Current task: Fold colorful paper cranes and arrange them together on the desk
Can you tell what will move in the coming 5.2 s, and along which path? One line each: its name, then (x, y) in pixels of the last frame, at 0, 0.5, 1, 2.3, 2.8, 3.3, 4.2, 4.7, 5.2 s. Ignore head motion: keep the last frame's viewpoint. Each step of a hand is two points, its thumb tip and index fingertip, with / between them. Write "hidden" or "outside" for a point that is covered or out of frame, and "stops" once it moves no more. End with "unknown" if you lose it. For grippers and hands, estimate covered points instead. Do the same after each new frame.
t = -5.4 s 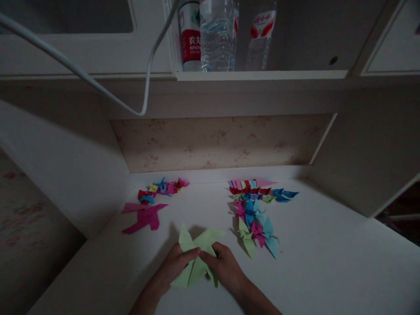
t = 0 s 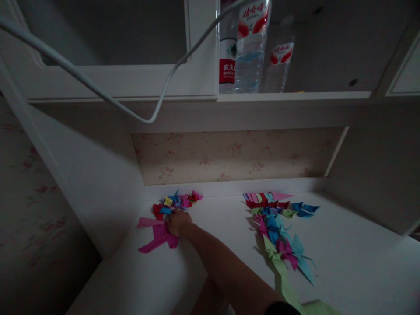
small blue origami piece: (166, 211) (167, 210) (177, 215) (255, 280) (256, 270) (257, 274) (328, 218) (327, 219) (320, 216)
right hand: (167, 221)/(170, 220) (168, 225)/(167, 221) (180, 224)/(175, 226) (259, 297)/(242, 285) (257, 265)/(253, 279) (257, 268)/(255, 280) (342, 222)/(339, 224) (338, 219)/(336, 220) (332, 217)/(329, 221)

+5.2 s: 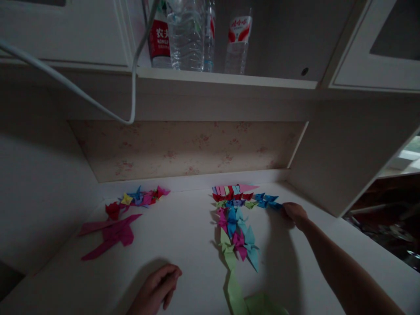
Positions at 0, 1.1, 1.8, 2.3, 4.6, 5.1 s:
left hand: (178, 271)/(181, 279) (181, 275)/(182, 281) (176, 281)/(178, 288) (172, 286)/(178, 280) unknown
right hand: (285, 206)/(282, 210) (250, 247)/(247, 246) (165, 279)/(160, 296) (160, 284)/(157, 310) (158, 286)/(156, 304) (155, 290)/(150, 307)

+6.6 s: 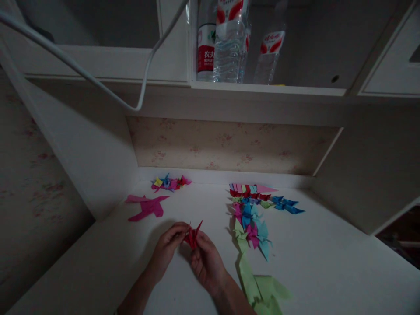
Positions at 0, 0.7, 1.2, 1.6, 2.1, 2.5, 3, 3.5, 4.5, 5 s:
red paper crane: (192, 237) (194, 238) (192, 240) (193, 238) (193, 237) (194, 237) (193, 237) (197, 239) (273, 213) (273, 215)
left hand: (186, 233)/(189, 232) (188, 232)/(191, 235) (188, 231)/(189, 237) (188, 232)/(190, 237) (188, 232)/(190, 236) (189, 232)/(190, 237) (189, 232)/(190, 237) (192, 237)/(194, 239) (268, 207)/(267, 208) (266, 208)/(268, 209)
right hand: (197, 235)/(193, 231) (199, 242)/(198, 229) (197, 238)/(194, 234) (198, 236)/(195, 234) (199, 234)/(196, 234) (200, 234)/(196, 234) (199, 234)/(195, 235) (204, 231)/(200, 237) (273, 276)/(263, 277) unknown

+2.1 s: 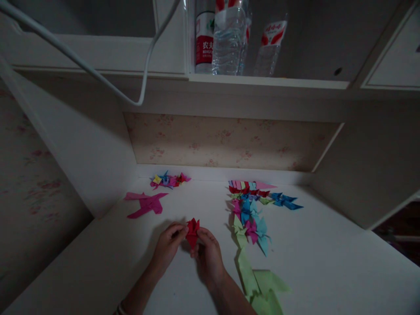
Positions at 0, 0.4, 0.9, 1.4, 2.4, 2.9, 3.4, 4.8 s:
red paper crane: (192, 233) (193, 233) (193, 233) (196, 235) (272, 209) (271, 210) (272, 214) (265, 215)
left hand: (188, 228)/(189, 232) (188, 228)/(189, 233) (188, 228)/(189, 233) (191, 233)/(193, 235) (267, 203)/(266, 204) (265, 204)/(267, 205) (268, 207)/(267, 205) (226, 221)/(226, 230)
right hand: (198, 230)/(195, 230) (199, 230)/(195, 230) (198, 230)/(195, 231) (203, 227)/(199, 233) (271, 270)/(262, 271) unknown

